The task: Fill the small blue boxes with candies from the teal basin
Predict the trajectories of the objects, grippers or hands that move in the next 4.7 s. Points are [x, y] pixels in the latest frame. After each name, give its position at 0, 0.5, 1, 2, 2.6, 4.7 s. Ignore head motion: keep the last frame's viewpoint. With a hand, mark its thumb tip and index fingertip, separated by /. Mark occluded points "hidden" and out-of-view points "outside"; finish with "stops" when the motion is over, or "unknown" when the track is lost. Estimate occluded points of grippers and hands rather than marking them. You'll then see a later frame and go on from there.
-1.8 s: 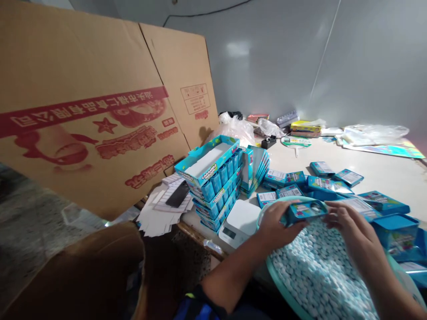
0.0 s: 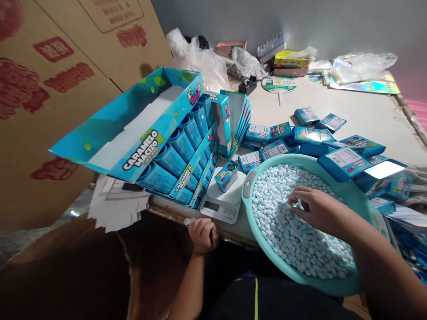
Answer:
small blue candy box: [227, 175] [222, 172] [268, 161] [220, 178] [223, 182] [180, 77]
left hand: [212, 230]/[214, 229] [232, 178]/[209, 160] [275, 182]/[302, 178] [230, 186]/[212, 170] [211, 223]/[208, 236] [144, 162]/[121, 172]
right hand: [290, 207]/[288, 209] [304, 175]/[294, 172] [296, 166]/[295, 175] [279, 209]/[274, 198] [283, 210]/[279, 207] [165, 68]/[164, 59]

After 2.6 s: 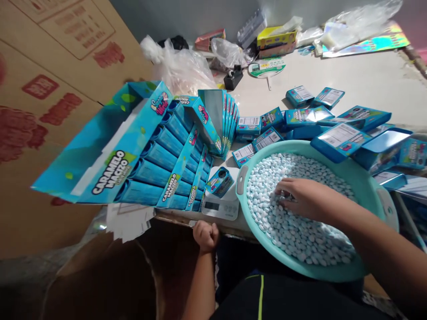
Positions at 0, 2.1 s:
small blue candy box: [220, 181] [151, 88]
left hand: [212, 223]/[212, 236] [117, 183]/[100, 196]
right hand: [280, 201]/[277, 199] [124, 85]/[124, 76]

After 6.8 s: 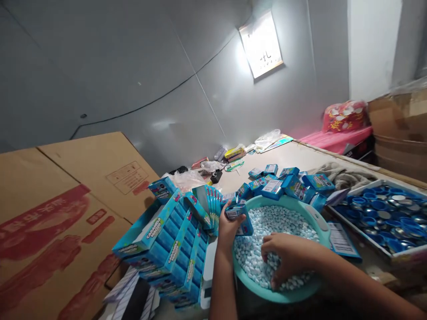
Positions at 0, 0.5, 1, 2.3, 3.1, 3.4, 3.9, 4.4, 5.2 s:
small blue candy box: [239, 218] [246, 216] [251, 212] [256, 215] [259, 217] [258, 219] [259, 217] stops
handful of pale blue candies: hidden hidden hidden hidden [258, 188] [259, 191] [261, 195] [263, 198] [260, 202]
left hand: [245, 214]/[233, 202] [256, 214]/[242, 204] [259, 213]/[250, 199] [261, 225]/[260, 203] [266, 225]/[255, 213] [267, 224]/[261, 215] [268, 222]/[260, 212] [269, 222]/[261, 212] [270, 223]/[262, 216]
right hand: [278, 293]/[265, 269] [266, 244]/[265, 240] [262, 208]/[265, 214] [276, 258]/[266, 241] [245, 193]/[248, 190] [248, 194]/[252, 191] [252, 194]/[257, 194] [253, 190]/[261, 195] [255, 191]/[253, 193]

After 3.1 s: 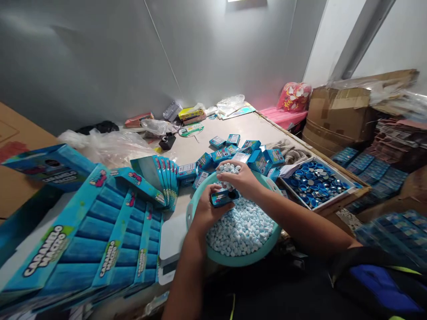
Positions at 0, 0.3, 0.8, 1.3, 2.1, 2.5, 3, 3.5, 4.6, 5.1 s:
small blue candy box: [224, 196] [224, 199] [225, 196] [225, 197] [226, 196] [227, 196] [224, 195] [221, 195] [212, 193] [215, 192]
handful of pale blue candies: [230, 169] [230, 172] [233, 176] [235, 180] [232, 184] [233, 185] [228, 185] hidden hidden hidden
left hand: [232, 204]/[220, 192] [234, 203]/[226, 193] [234, 201]/[226, 191] [235, 201]/[226, 190] [235, 201]/[227, 194] [234, 199]/[223, 193] [231, 199]/[222, 193] [230, 198]/[220, 192] [223, 194]/[212, 187] [223, 193]/[213, 186]
right hand: [215, 175]/[217, 170] [218, 176]/[221, 171] [223, 176]/[227, 174] [224, 171]/[231, 176] [227, 172]/[222, 174] [227, 174]/[226, 182] [224, 176]/[221, 185] [226, 174]/[217, 170] [225, 177]/[220, 175] unknown

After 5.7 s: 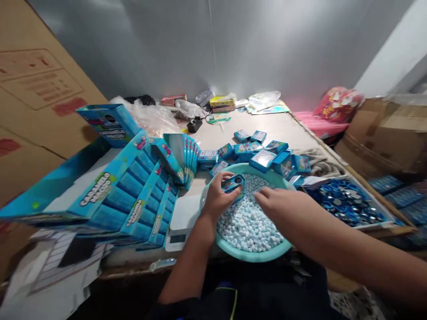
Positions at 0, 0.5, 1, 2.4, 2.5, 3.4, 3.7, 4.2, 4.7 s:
small blue candy box: [233, 185] [232, 184] [236, 184] [228, 179] [239, 178] [241, 192] stops
left hand: [240, 188]/[234, 178] [242, 186]/[230, 171] [243, 191]/[236, 177] [236, 181]/[220, 171] [247, 184]/[234, 171] [249, 201]/[244, 184] [249, 199]/[243, 184] [250, 199]/[245, 183] [251, 197]/[243, 180]
right hand: [274, 221]/[256, 215] [236, 219]/[246, 206] [245, 199]/[250, 205] [239, 233]/[237, 210] [240, 224]/[239, 211] [254, 160]/[250, 161] [255, 161]/[253, 166] [255, 165]/[253, 170] [255, 167]/[252, 172]

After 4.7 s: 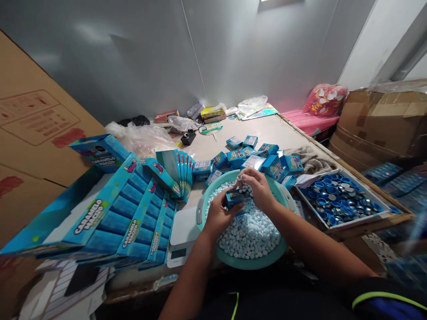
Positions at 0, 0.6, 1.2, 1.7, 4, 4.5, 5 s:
small blue candy box: [236, 199] [231, 198] [226, 195] [224, 195] [230, 199] stops
handful of pale blue candies: [245, 187] [242, 188] [234, 184] hidden hidden hidden hidden
left hand: [244, 205]/[237, 188] [240, 202]/[233, 188] [232, 198]/[224, 186] [232, 197]/[223, 185] unknown
right hand: [242, 176]/[241, 180] [238, 178]/[240, 188] [242, 172]/[239, 184] [227, 187]/[227, 181] [234, 185]/[232, 190] [232, 185]/[228, 180] [234, 182]/[231, 186]

